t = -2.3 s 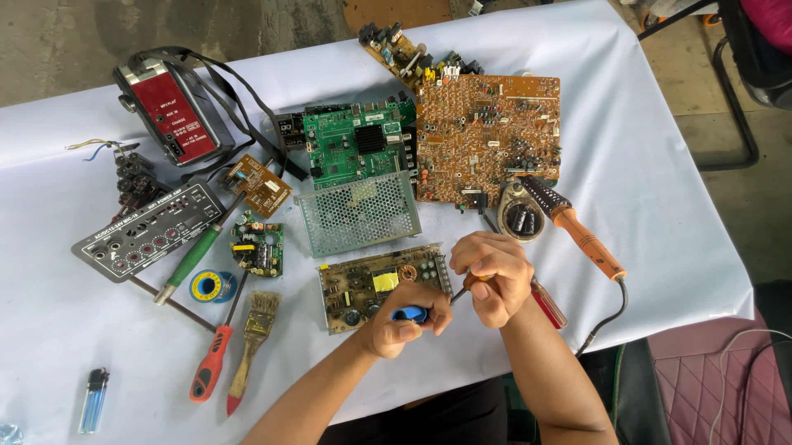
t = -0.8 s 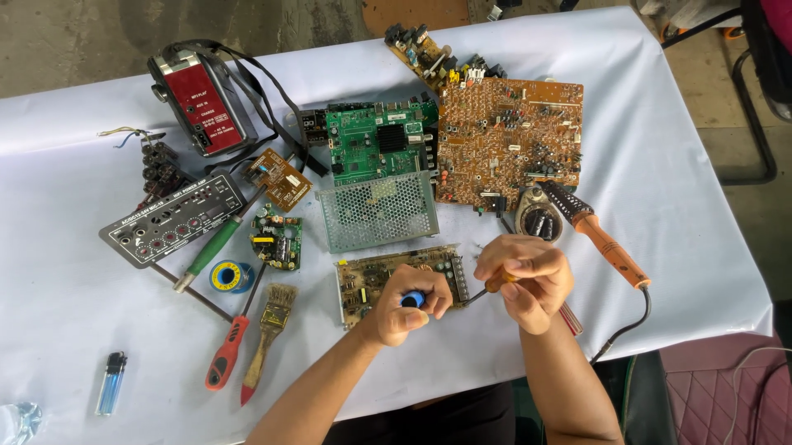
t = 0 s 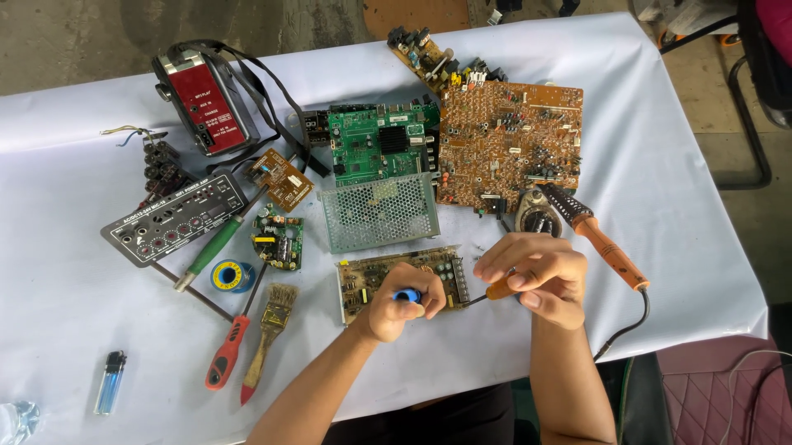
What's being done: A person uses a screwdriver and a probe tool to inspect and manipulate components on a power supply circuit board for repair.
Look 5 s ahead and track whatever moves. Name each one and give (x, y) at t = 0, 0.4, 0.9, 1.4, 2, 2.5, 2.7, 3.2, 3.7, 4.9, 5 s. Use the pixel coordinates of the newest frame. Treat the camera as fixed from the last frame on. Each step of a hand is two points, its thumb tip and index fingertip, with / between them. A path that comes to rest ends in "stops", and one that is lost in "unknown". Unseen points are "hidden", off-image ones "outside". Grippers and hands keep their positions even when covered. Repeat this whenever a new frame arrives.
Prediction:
blue probe tool: (407, 297) (408, 298) (416, 310) (413, 309) (418, 315) (411, 304) (412, 306) (414, 306) (414, 297) (419, 299) (415, 291)
left hand: (423, 316)/(433, 318) (425, 317)/(435, 314) (431, 340)/(447, 326) (426, 337)/(443, 325) (430, 346)/(450, 332) (424, 331)/(444, 321) (424, 334)/(442, 324) (427, 335)/(440, 324) (430, 313)/(445, 307) (422, 327)/(466, 320) (427, 310)/(450, 316)
right hand: (518, 297)/(513, 293) (519, 300)/(515, 294) (526, 314)/(524, 305) (532, 305)/(518, 304) (513, 311)/(513, 296) (525, 305)/(527, 292) (525, 300)/(523, 294) (515, 293)/(526, 284) (511, 284)/(507, 279) stops

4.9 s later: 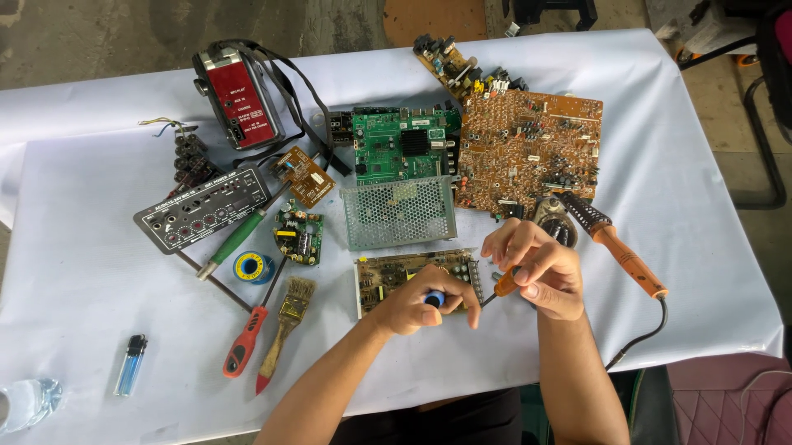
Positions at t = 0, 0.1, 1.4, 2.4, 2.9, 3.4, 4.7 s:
orange-handled screwdriver: (502, 286) (502, 287) (508, 296) (512, 308) (510, 307) (513, 313) (508, 272)
blue probe tool: (433, 299) (429, 292) (424, 286) (366, 245) (372, 245) (363, 257) (385, 282)
left hand: (437, 325)/(478, 322) (441, 310)/(462, 318) (438, 305)/(459, 309) (410, 244)/(376, 278) (375, 262)/(365, 266) (366, 282)/(354, 285) (380, 298)/(408, 305)
right hand: (523, 289)/(520, 285) (522, 289)/(520, 285) (537, 296)/(522, 295) (526, 213)/(511, 199) (477, 246)/(472, 249) (466, 260)/(466, 269) (544, 236)/(526, 229)

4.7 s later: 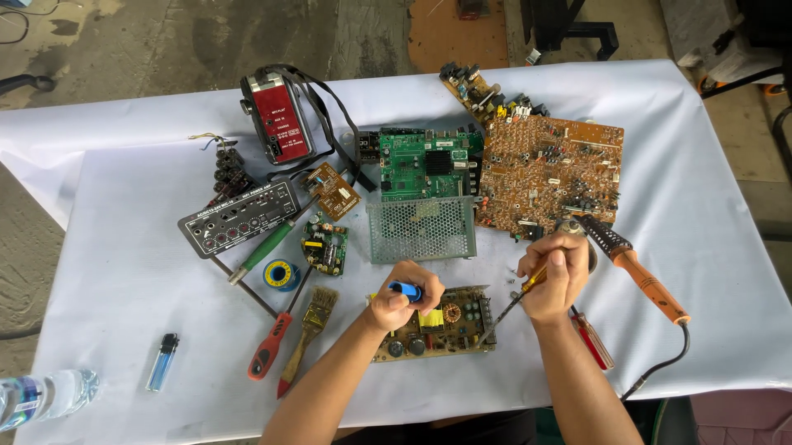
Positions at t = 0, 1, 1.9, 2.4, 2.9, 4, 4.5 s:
orange-handled screwdriver: (526, 288) (525, 317) (494, 305) (485, 298) (489, 313) (483, 314) (486, 308)
blue probe tool: (406, 290) (422, 294) (424, 289) (411, 287) (421, 295) stops
left hand: (402, 306)/(427, 315) (430, 305)/(451, 322) (429, 297)/(454, 318) (409, 289)/(439, 309) (417, 308)/(447, 319) stops
right hand: (563, 253)/(545, 247) (585, 357)/(571, 335) (528, 326)/(510, 312) (502, 313)/(507, 296) (492, 326)/(504, 319) (488, 327)/(487, 316) (498, 320)/(494, 305)

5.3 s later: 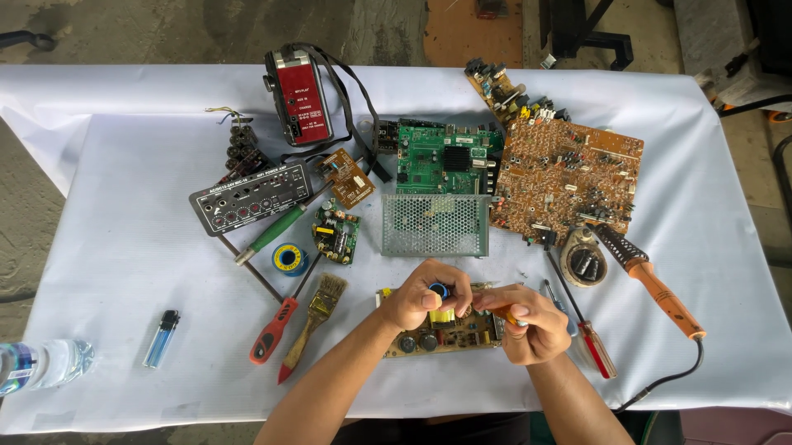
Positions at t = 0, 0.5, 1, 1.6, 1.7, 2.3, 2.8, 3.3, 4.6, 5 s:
right hand: (518, 313)/(515, 308) (517, 323)/(521, 310) (518, 323)/(533, 311) (505, 322)/(521, 306) (508, 320)/(523, 306) (503, 333)/(523, 316) (498, 332)/(540, 325) (514, 326)/(514, 314) (505, 323)/(521, 305) (509, 325)/(522, 303)

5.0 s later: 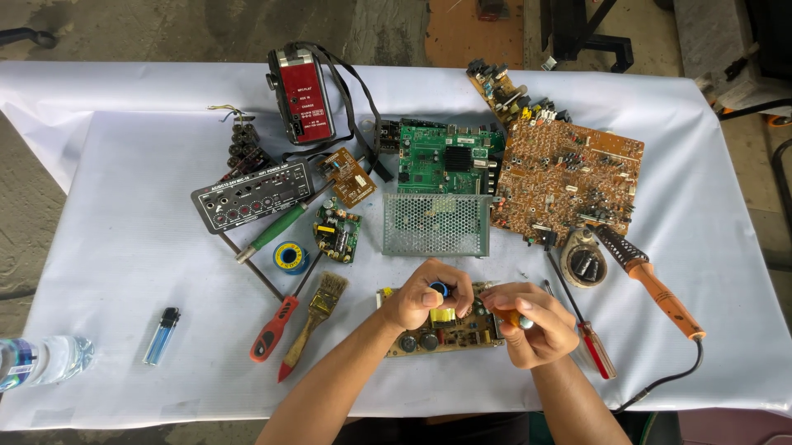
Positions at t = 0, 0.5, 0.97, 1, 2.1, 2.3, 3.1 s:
orange-handled screwdriver: (509, 315) (507, 314) (504, 312) (505, 312) (500, 313) (503, 312) (579, 297)
blue probe tool: (439, 290) (440, 290) (442, 294) (443, 294) (441, 289) (439, 287) (365, 264)
power supply board with yellow transformer: (442, 319) (442, 319) (442, 319) (442, 319) (442, 321) (443, 320) (463, 338)
left hand: (437, 298)/(460, 315) (436, 301)/(467, 319) (455, 304)/(461, 317) (457, 306)/(461, 318) (457, 298)/(480, 304) (450, 297)/(481, 302) (414, 286)/(407, 280)
right hand: (510, 324)/(523, 302) (488, 330)/(521, 313) (514, 328)/(524, 304) (514, 328)/(524, 305) (491, 326)/(524, 311) (489, 327)/(518, 313) (631, 290)/(655, 268)

